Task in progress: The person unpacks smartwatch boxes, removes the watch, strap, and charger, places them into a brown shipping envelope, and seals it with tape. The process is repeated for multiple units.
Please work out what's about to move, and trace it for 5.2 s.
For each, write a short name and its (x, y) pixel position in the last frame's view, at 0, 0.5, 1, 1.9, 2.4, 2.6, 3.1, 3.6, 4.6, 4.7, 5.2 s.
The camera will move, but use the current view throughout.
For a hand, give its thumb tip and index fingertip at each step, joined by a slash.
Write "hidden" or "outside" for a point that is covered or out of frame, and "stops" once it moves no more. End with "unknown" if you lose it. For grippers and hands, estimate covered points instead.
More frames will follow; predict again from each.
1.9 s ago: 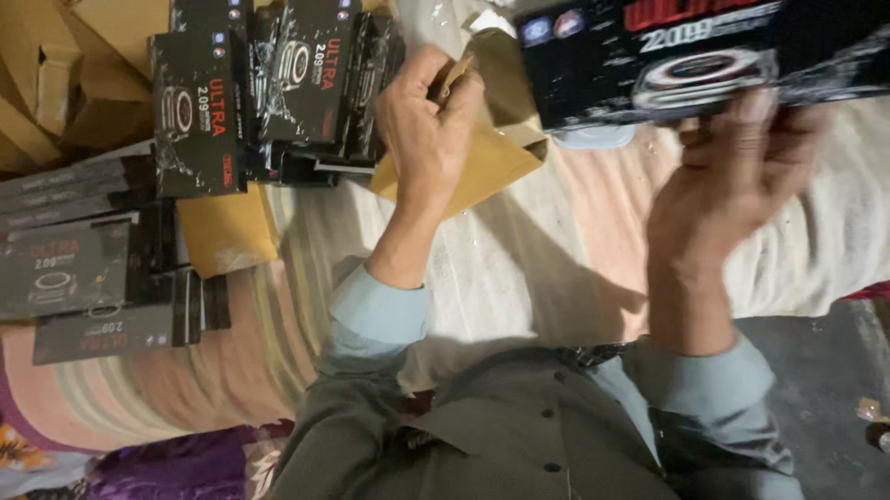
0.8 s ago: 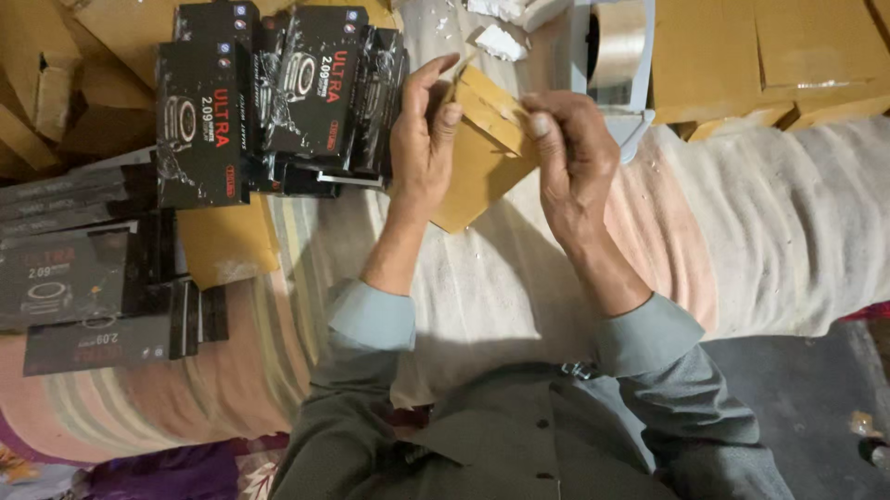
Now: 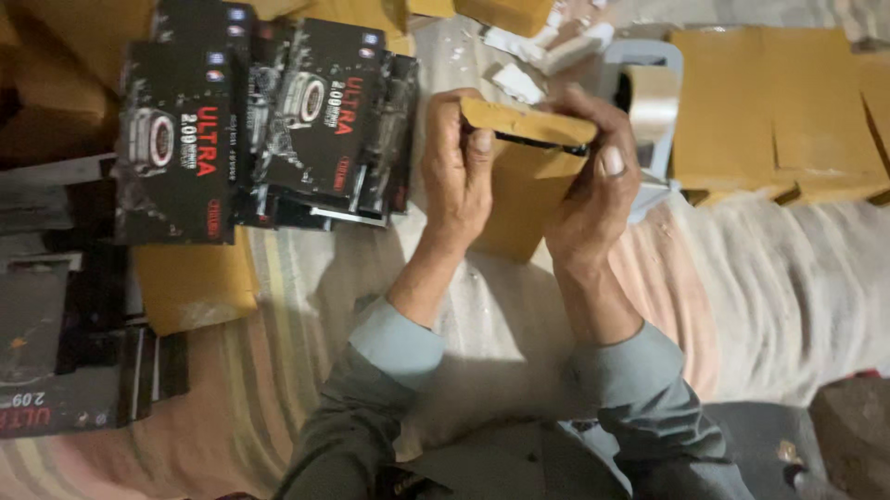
brown shipping envelope: (521, 178) (517, 183) (523, 181) (485, 206) (477, 210) (479, 213) (476, 214) (478, 211) (475, 251) (473, 268) (475, 271)
strip of clear tape: hidden hidden hidden hidden (651, 148) (637, 191) (629, 198) (622, 225) (574, 274) (575, 278) (545, 265)
left hand: (485, 128)/(482, 106) (485, 120)/(494, 108) (551, 162)/(510, 121) (575, 233)/(566, 176) (600, 198)/(566, 172) (599, 197)/(565, 174) (596, 205)/(562, 187) (607, 195)/(566, 177) (512, 304)/(519, 203) (507, 321)/(525, 219) (499, 324)/(535, 215)
right hand: (596, 138)/(579, 97) (574, 130)/(567, 127) (556, 178)/(569, 137) (683, 152)/(697, 139) (675, 144)/(729, 109) (660, 193)/(715, 167) (636, 202)/(663, 194) (615, 226)/(671, 197) (586, 267)/(627, 204) (582, 274)/(612, 217) (544, 264)/(552, 204)

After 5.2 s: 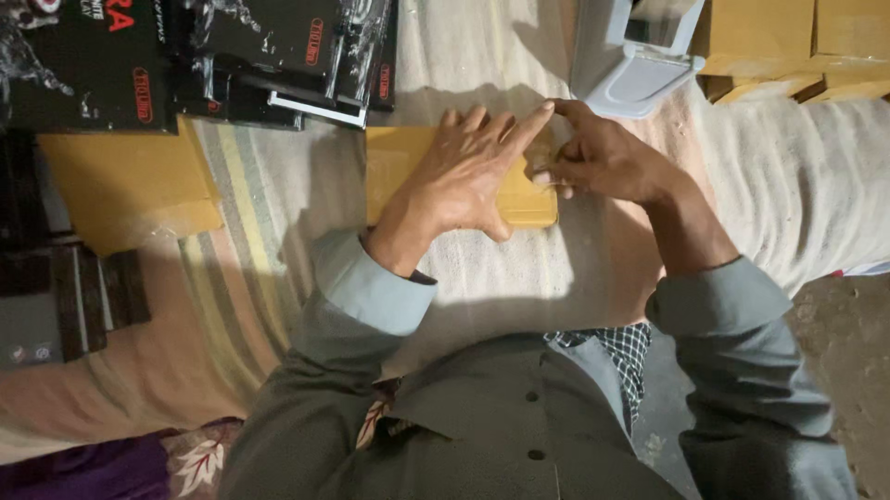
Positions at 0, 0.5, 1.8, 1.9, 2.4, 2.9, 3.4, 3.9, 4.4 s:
brown shipping envelope: (462, 176) (485, 121) (567, 63) (575, 58) (492, 66) (508, 104) (485, 137) (485, 131) (508, 166)
strip of clear tape: (541, 169) (585, 74) hidden hidden hidden hidden hidden hidden hidden
left hand: (487, 237)/(535, 107) (538, 185)/(541, 17) (610, 40)/outside (611, 77)/(547, 38) outside/(391, 10) (453, 43)/(429, 19) (468, 101)/(420, 74) (462, 115)/(416, 58) (466, 196)/(428, 152)
right hand: (543, 166)/(552, 96) (562, 149)/(605, 90) (637, 22)/(619, 6) (633, 47)/(603, 27) (613, 50)/(586, 49) (596, 45)/(604, 43) (502, 96)/(545, 62) (507, 106)/(551, 50) (586, 155)/(583, 153)

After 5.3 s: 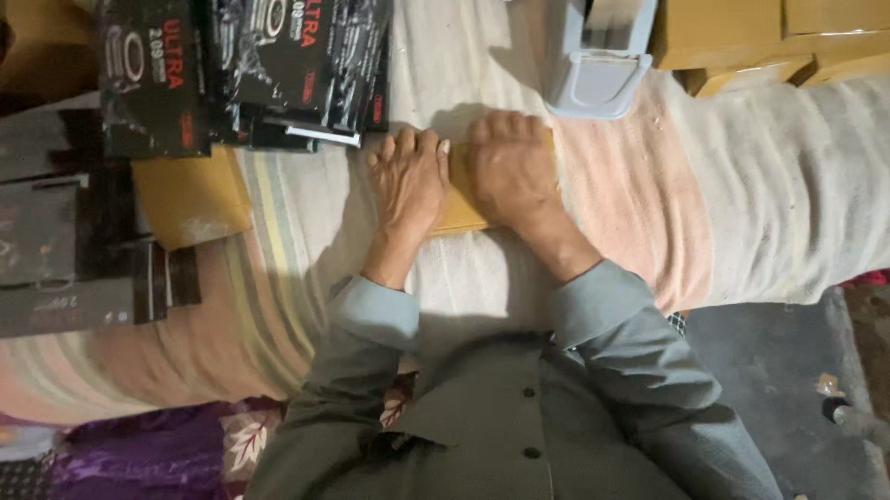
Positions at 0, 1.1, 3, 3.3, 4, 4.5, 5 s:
brown shipping envelope: (466, 182) (477, 141) hidden hidden hidden hidden hidden
black smartwatch box: (285, 33) (285, 33) (285, 33) (285, 33) (285, 33) (286, 38) (354, 10)
left hand: (438, 156)/(429, 150) (424, 124)/(404, 101) (403, 144)/(424, 158) (446, 53)/(458, 88) (445, 64)/(462, 75) (443, 59)/(458, 63) (425, 75)/(437, 49)
right hand: (468, 158)/(479, 140) (544, 112)/(568, 86) outside (497, 103)/(491, 84) (345, 120)/(356, 29) (312, 119)/(300, 37) (295, 90)/(331, 7)

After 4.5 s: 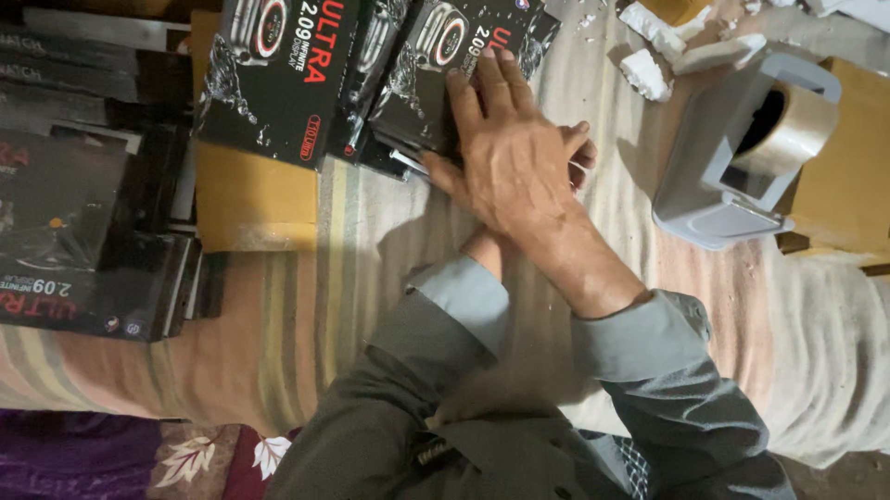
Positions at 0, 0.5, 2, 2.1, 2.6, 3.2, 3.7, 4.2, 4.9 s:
black smartwatch box: (448, 67) (534, 65) (626, 150) (631, 150) (687, 150) (582, 122) (638, 87) stops
white plastic tray: hidden hidden (614, 152) (614, 152) (660, 175) (772, 178) (626, 172) (565, 197) (536, 166)
left hand: (581, 138)/(587, 142) (548, 141)/(559, 111) (609, 156)/(580, 174) (611, 161)/(589, 159) (639, 197)/(625, 104) (579, 152)/(589, 106) (577, 133)/(596, 167) (564, 148)/(579, 152) (501, 112)/(521, 101)
right hand: (433, 161)/(467, 74) (423, 120)/(505, 47) (601, 205)/(620, 157) (611, 203)/(611, 154) (659, 192)/(650, 184) (756, 203)/(813, 183) (690, 184)/(645, 171) (649, 177)/(642, 161) (583, 162)/(571, 137)

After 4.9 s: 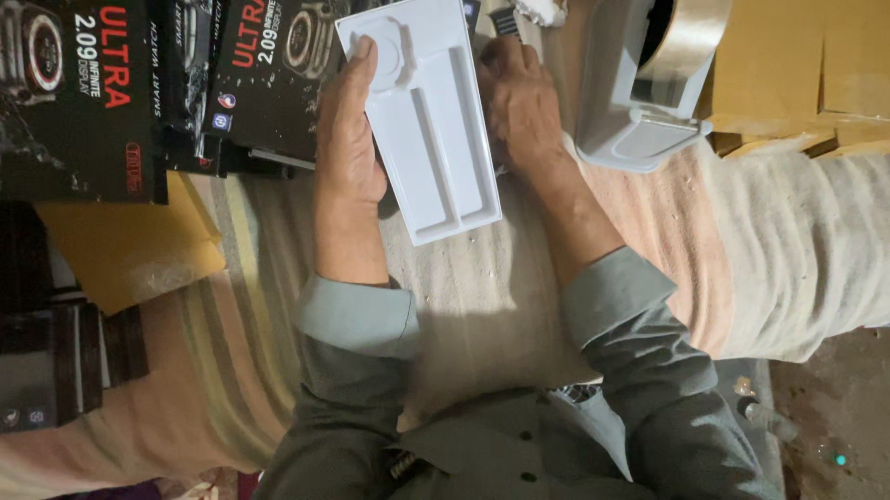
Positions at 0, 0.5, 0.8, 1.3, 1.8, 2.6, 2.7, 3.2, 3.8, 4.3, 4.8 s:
white plastic tray: (423, 118) (416, 125) (427, 131) (448, 135) (445, 135) (509, 160) (501, 156) (495, 144) (501, 147) (495, 144) (494, 142)
silver smartwatch body: hidden hidden (535, 39) (565, 45) (589, 84) (580, 88) (575, 87) (595, 97) (606, 139) (553, 91) (566, 76)
left hand: (359, 61)/(385, 41) (347, 58)/(378, 32) (365, 64)/(408, 50) (393, 63)/(433, 60) (394, 58)/(434, 56) (484, 149)/(482, 101) (480, 141)/(478, 96) (469, 135)/(465, 89) stops
right hand: (487, 99)/(469, 72) (486, 83)/(486, 71) (520, 63)/(553, 26) (600, 33)/(552, 12) (630, 25)/(562, 57) (645, 19)/(536, 28) (641, 9)/(524, 15) (630, 44)/(576, 82) (731, 105)/(595, 127) (583, 63)/(547, 60) (591, 68)/(564, 39)

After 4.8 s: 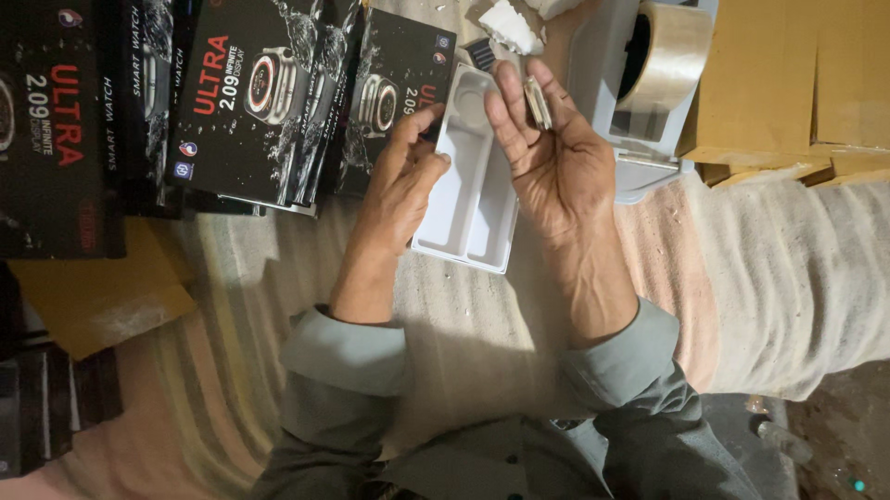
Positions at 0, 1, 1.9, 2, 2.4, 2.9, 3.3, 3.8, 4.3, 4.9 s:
white plastic tray: (470, 169) (472, 170) (472, 172) (471, 170) (473, 171) (478, 167) (476, 166) (491, 196) (482, 197) (422, 114)
silver smartwatch body: (538, 103) (546, 88) (512, 111) (500, 108) (504, 106) (488, 116) (497, 95) (506, 144) (505, 115) (391, 29)
left hand: (443, 160)/(441, 114) (439, 158)/(445, 108) (439, 158)/(447, 109) (439, 157)/(447, 108) (441, 156)/(449, 108) (443, 156)/(448, 114) (444, 157)/(454, 110) (461, 175)/(476, 139) (455, 172)/(468, 132) (378, 130)/(369, 80)
right hand: (565, 93)/(535, 64) (528, 96)/(544, 51) (502, 139)/(511, 58) (498, 140)/(506, 52) (497, 134)/(528, 33) (500, 147)/(474, 81) (497, 125)/(512, 45) (518, 113)/(495, 92) (550, 99)/(526, 47) (540, 112)/(518, 87)

